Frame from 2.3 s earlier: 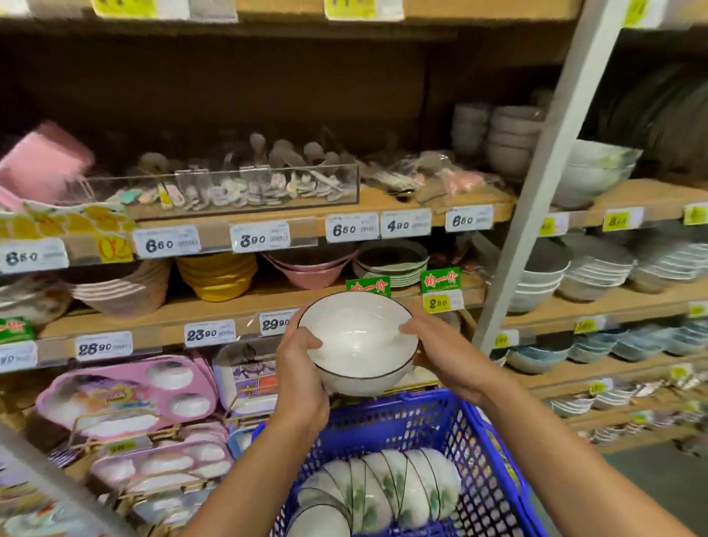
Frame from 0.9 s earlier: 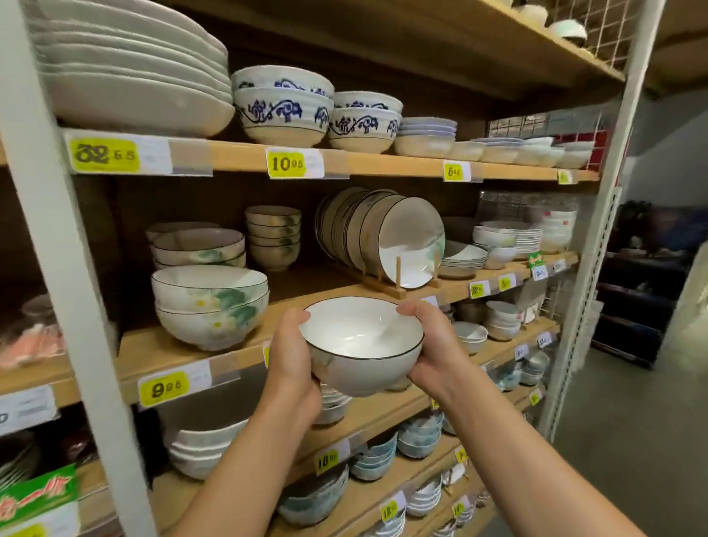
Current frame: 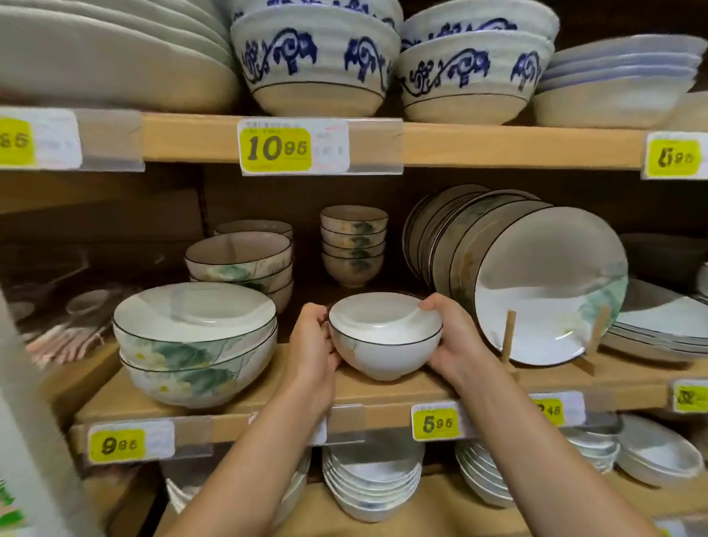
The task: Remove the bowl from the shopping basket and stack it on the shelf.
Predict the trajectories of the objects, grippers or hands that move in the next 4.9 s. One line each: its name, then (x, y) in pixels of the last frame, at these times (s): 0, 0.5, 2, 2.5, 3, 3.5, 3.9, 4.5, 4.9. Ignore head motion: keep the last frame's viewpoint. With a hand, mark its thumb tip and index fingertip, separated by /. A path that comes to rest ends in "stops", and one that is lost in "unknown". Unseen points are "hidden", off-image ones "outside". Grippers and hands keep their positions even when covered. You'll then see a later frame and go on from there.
white bowl with green floral pattern: (384, 334) (351, 338) (350, 203) (349, 207) (347, 210) stops
left hand: (331, 315)/(345, 316) (342, 341)/(347, 313) (322, 167)/(333, 169) unknown
right hand: (418, 315)/(399, 307) (408, 306)/(400, 303) (383, 184)/(381, 184) unknown

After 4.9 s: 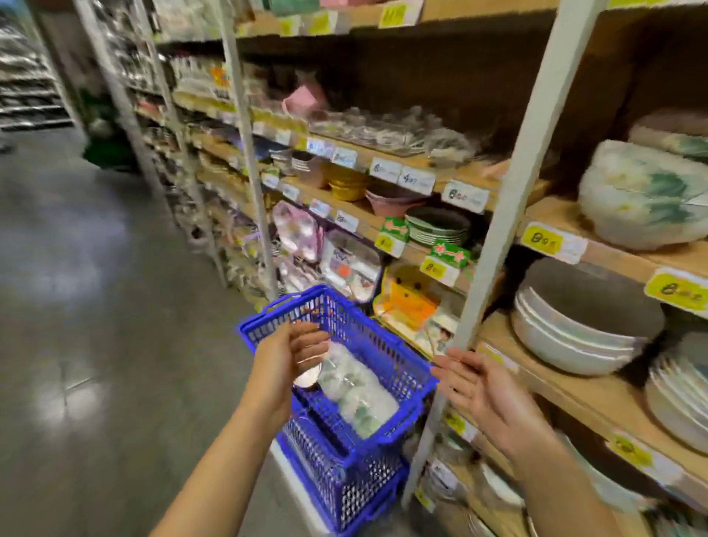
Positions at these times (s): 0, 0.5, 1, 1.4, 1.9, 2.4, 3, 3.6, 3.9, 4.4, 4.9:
white bowl with green floral pattern: (308, 375) (308, 375) (308, 375) (308, 375) (300, 372) (306, 328) (341, 266) (425, 289) (538, 329) outside outside
left hand: (297, 331)/(320, 330) (252, 351)/(266, 349) (291, 320)/(292, 324) (307, 346)/(310, 344) (303, 350)/(318, 352) (304, 308)/(314, 315) (329, 241)/(350, 245) (410, 260)/(425, 261) (508, 283)/(529, 283) outside outside
right hand: (460, 356)/(443, 356) (354, 364)/(345, 366) (333, 359)/(329, 361) (318, 379)/(317, 374) (305, 382)/(307, 393) (325, 322)/(334, 315) (366, 256)/(367, 256) (459, 282)/(463, 269) (607, 329)/(604, 302) outside outside

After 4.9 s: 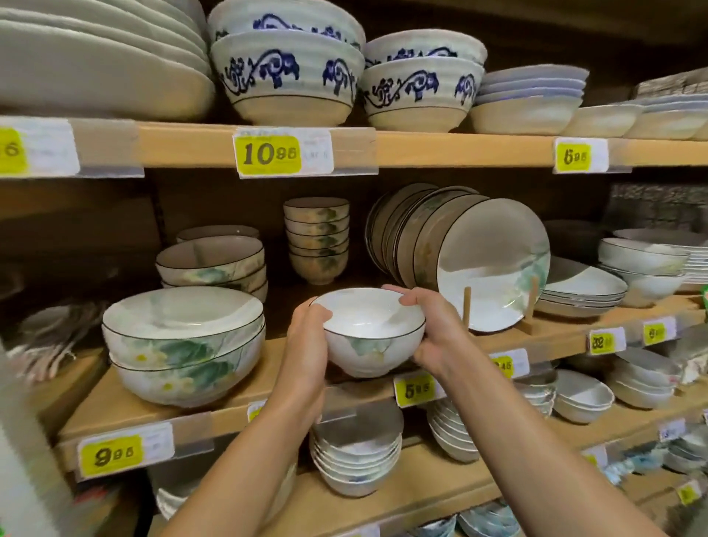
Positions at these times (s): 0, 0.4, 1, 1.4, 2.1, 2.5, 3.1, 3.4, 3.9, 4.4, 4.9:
white bowl with green floral pattern: (368, 330) (358, 322) (350, 325) (349, 325) (358, 323) (343, 299) (331, 284) stops
left hand: (331, 312)/(337, 296) (356, 319)/(300, 299) (319, 329)/(330, 306) (330, 330)/(320, 308) (321, 330)/(292, 312) (316, 304)/(312, 296) (298, 276)/(295, 278) (309, 276)/(312, 272) outside/(217, 502) unknown
right hand: (402, 307)/(385, 291) (381, 303)/(370, 294) (378, 304)/(363, 290) (377, 311)/(367, 292) (398, 313)/(393, 292) (372, 294)/(365, 297) (360, 270)/(352, 270) (373, 280)/(368, 277) (303, 426)/(280, 432) outside outside

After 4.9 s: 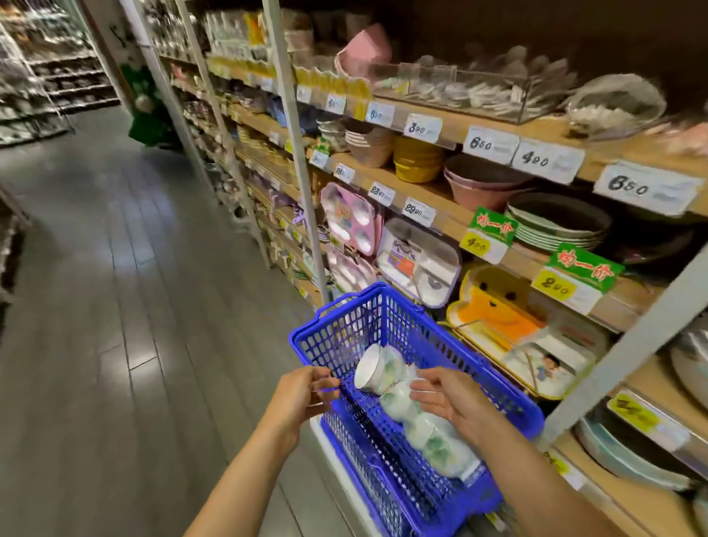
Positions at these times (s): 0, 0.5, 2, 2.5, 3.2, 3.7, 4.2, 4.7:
white bowl with green floral pattern: (371, 368) (371, 368) (371, 330) (398, 279) (547, 434) outside hidden hidden
left hand: (316, 374)/(330, 373) (339, 332)/(347, 333) (378, 313)/(396, 314) (390, 253)/(423, 253) (536, 343)/(589, 367) unknown
right hand: (423, 375)/(415, 376) (398, 375)/(394, 373) (388, 346)/(379, 359) (433, 285)/(425, 310) (699, 520)/(682, 455) unknown

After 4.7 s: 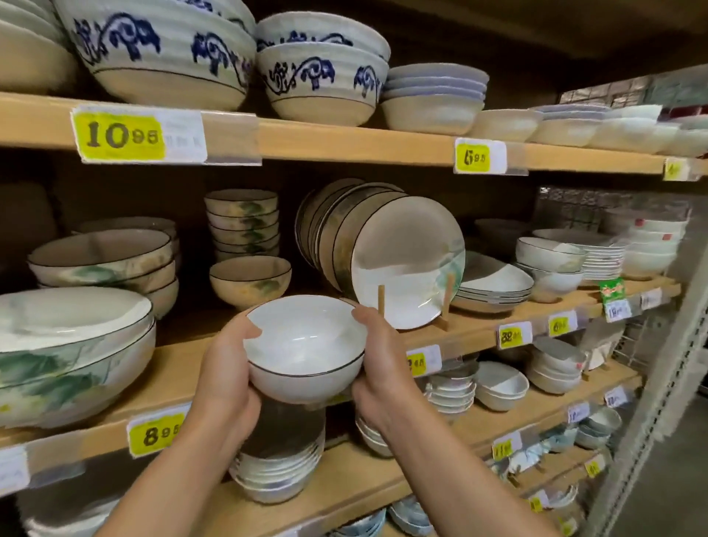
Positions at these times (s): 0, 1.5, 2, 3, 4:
white bowl with green floral pattern: (305, 348) (276, 319) (275, 319) (258, 232) (252, 259)
left hand: (261, 331)/(278, 307) (221, 322)/(216, 298) (214, 308)/(204, 295) (216, 229)/(231, 222) (205, 250)/(204, 258)
right hand: (351, 313)/(336, 301) (309, 293)/(295, 292) (317, 287)/(311, 287) (298, 211)/(294, 218) (288, 231)/(282, 235)

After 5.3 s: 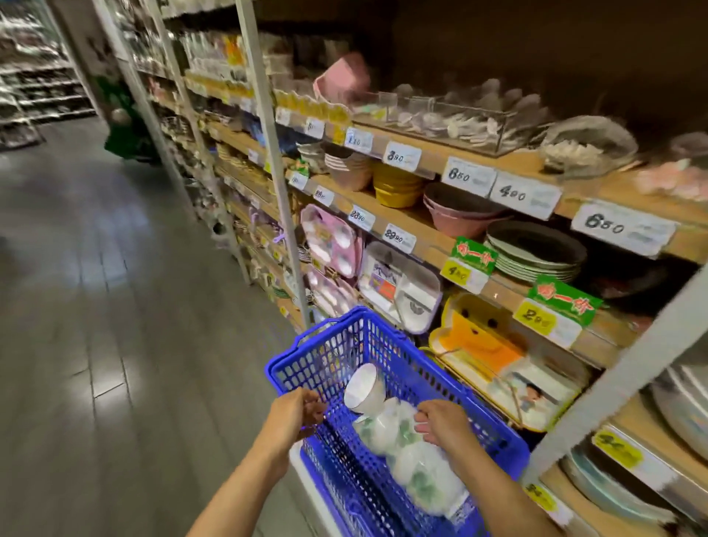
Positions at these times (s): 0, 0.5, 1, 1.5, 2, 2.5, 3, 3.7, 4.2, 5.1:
white bowl with green floral pattern: (364, 389) (364, 389) (360, 387) (363, 343) (410, 317) outside hidden hidden hidden outside
left hand: (310, 400)/(322, 402) (332, 363)/(338, 371) (354, 395)/(354, 402) (349, 344)/(348, 338) (390, 309)/(396, 287) outside outside outside outside outside
right hand: (422, 413)/(419, 418) (383, 369)/(385, 382) (379, 382)/(384, 380) (389, 346)/(389, 339) (447, 334)/(442, 313) outside unknown

